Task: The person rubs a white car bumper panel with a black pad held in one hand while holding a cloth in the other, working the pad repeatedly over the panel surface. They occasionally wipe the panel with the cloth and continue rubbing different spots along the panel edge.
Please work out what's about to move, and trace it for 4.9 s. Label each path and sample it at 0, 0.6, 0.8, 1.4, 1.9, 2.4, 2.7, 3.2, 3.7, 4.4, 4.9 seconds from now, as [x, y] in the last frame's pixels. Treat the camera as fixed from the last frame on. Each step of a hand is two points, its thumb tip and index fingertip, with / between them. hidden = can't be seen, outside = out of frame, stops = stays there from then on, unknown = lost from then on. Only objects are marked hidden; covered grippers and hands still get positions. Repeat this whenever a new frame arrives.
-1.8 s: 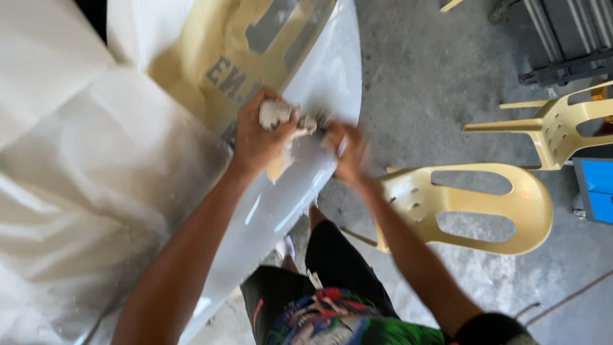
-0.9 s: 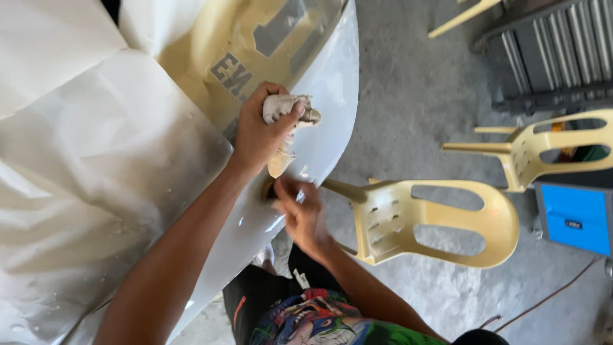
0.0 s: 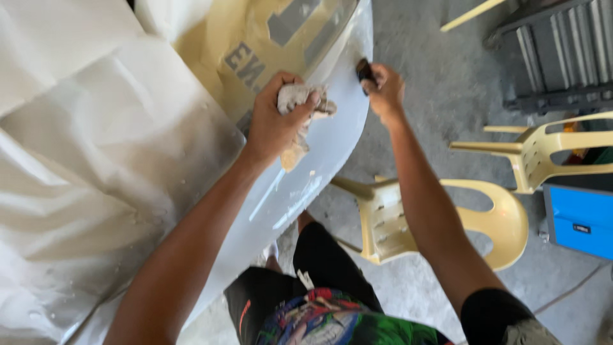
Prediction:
black sanding pad: [365, 72] [363, 77] [284, 191] [288, 188] [286, 190] [296, 170] [347, 58] [354, 55] [345, 87] [364, 83] [370, 101]
crumpled off-white cloth: [300, 111] [300, 111] [301, 114] [303, 113] [304, 109] [303, 110] [297, 107] [286, 93] [288, 93] [294, 97] [293, 97]
left hand: [317, 98]/[305, 94] [316, 97]/[305, 94] [317, 101]/[306, 98] [319, 99]/[307, 95] [319, 96]/[308, 91] [319, 96]/[307, 91] [309, 90]/[300, 89] [281, 69]/[277, 72] [288, 73]/[283, 75] [303, 75]/[294, 75] [298, 75]/[291, 76]
right hand: [355, 73]/[360, 55] [354, 77]/[363, 60] [297, 192]/[297, 170] [296, 190]/[293, 168] [301, 188]/[291, 166] [306, 169]/[308, 145] [336, 57]/[346, 43] [338, 48]/[348, 31] [340, 88]/[342, 75] [353, 79]/[359, 66] [361, 97]/[367, 84]

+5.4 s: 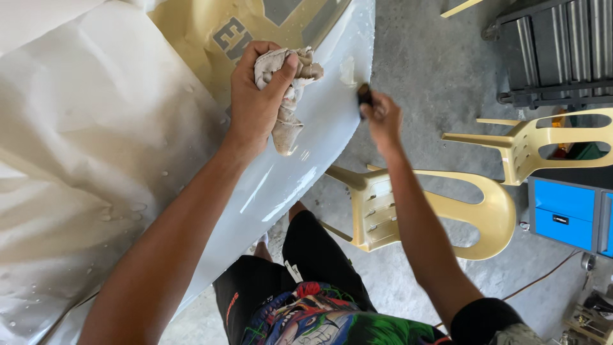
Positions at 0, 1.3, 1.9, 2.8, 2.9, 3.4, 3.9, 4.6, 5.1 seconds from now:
black sanding pad: [364, 97] [351, 124] [330, 152] [369, 50] [369, 50] [372, 25] [368, 39] [348, 58] [317, 111]
crumpled off-white cloth: [285, 83] [287, 86] [286, 87] [274, 96] [271, 95] [269, 105] [266, 111] [267, 115] [288, 107]
left hand: [292, 60]/[284, 60] [299, 64]/[288, 63] [297, 63]/[287, 63] [280, 77]/[272, 74] [276, 76]/[267, 74] [273, 88]/[265, 81] [270, 99]/[261, 89] [285, 105]/[277, 101] [304, 97]/[291, 89]
right hand: [355, 98]/[361, 81] [349, 124]/[356, 111] [326, 152]/[334, 135] [363, 51]/[369, 29] [363, 55]/[371, 35] [367, 19]/[372, 1] [364, 35]/[372, 15] [335, 76]/[345, 55] [311, 112]/[316, 94]

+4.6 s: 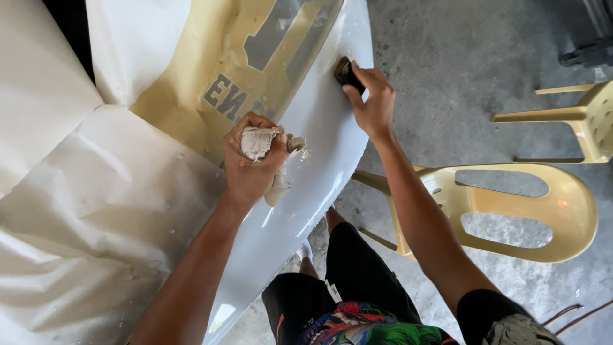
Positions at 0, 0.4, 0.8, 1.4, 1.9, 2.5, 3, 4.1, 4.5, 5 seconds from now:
black sanding pad: [348, 74] [323, 133] [298, 192] [291, 209] [311, 183] [292, 206] [320, 154] [340, 172] [376, 101] [379, 107]
crumpled off-white cloth: [268, 151] [286, 141] [288, 138] [289, 135] [293, 129] [295, 129] [298, 128] stops
left hand: [284, 138]/[275, 137] [300, 129]/[286, 123] [301, 122]/[288, 119] [303, 119]/[290, 115] [308, 114]/[294, 111] [310, 114]/[296, 110] [315, 113]/[300, 110] [323, 116]/[307, 111] stops
right hand: [339, 93]/[344, 72] [316, 136]/[318, 118] [312, 182]/[304, 163] [299, 204]/[299, 183] [312, 178]/[316, 162] [310, 189]/[304, 171] [325, 162]/[322, 144] [342, 166]/[344, 152] [367, 105]/[372, 92] [366, 110]/[374, 101]

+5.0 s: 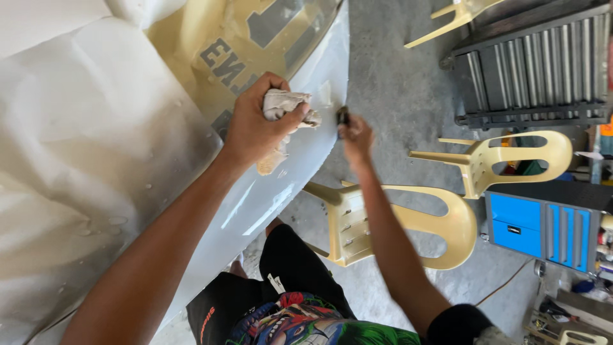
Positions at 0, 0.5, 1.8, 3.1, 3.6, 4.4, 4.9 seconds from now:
black sanding pad: [343, 118] [348, 88] [344, 86] [312, 164] [332, 67] [321, 105] [322, 114]
crumpled off-white cloth: [286, 115] [287, 117] [261, 135] [228, 142] [225, 163] [223, 158] [225, 163]
left hand: [307, 109]/[291, 101] [307, 114]/[291, 104] [274, 133]/[265, 118] [235, 140]/[218, 119] [232, 169]/[215, 146] [230, 165]/[220, 139] [232, 172]/[219, 148]
right hand: [331, 118]/[338, 112] [338, 81]/[342, 71] [339, 87]/[346, 72] [305, 168]/[320, 153] [332, 58]/[333, 52] [322, 109]/[315, 109] [324, 113]/[320, 115]

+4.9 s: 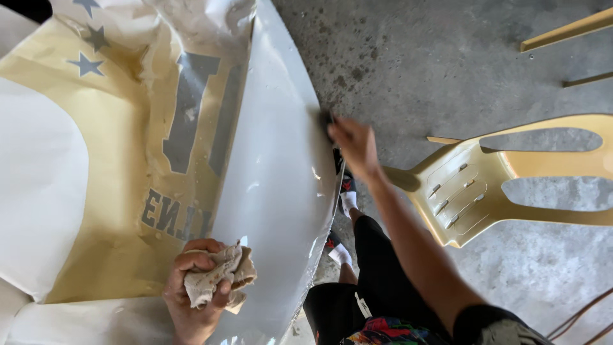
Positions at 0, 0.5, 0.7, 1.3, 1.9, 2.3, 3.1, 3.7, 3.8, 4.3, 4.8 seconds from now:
black sanding pad: [327, 125] [295, 45] [284, 17] [333, 187] [300, 228] [278, 256] [265, 150] [269, 81] [264, 78] [246, 58] [252, 47]
crumpled off-white cloth: [221, 276] [234, 295] [230, 289] [210, 272] [229, 293] [233, 271] [233, 221] [218, 208] stops
left hand: [231, 280]/[210, 264] [249, 302]/[224, 287] [245, 294]/[223, 280] [219, 274]/[200, 257] [251, 299]/[225, 284] [245, 272]/[223, 259] [243, 200]/[232, 208] [217, 191]/[208, 195] stops
right hand: [327, 124]/[327, 125] [273, 28]/[270, 24] [284, 21]/[279, 16] [330, 185]/[334, 167] unknown

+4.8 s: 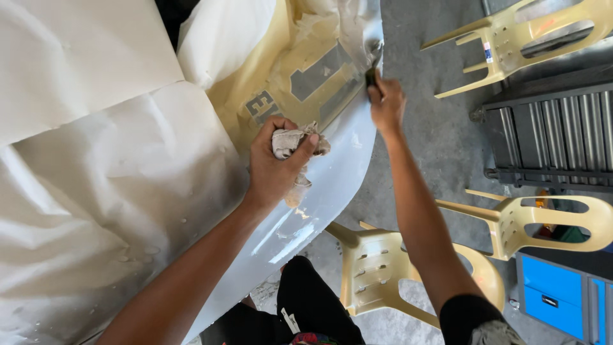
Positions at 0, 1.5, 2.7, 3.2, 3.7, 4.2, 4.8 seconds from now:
black sanding pad: [372, 79] [327, 152] [354, 131] [324, 175] [318, 186] [343, 167] [318, 219]
left hand: [312, 139]/[296, 136] [307, 146]/[289, 143] [302, 143]/[287, 140] [301, 140]/[286, 138] stops
right hand: [366, 81]/[367, 55] [333, 151]/[335, 126] [352, 138]/[355, 125] [333, 177]/[338, 154] [326, 185]/[333, 166] [342, 175]/[350, 161] [327, 212]/[336, 197]

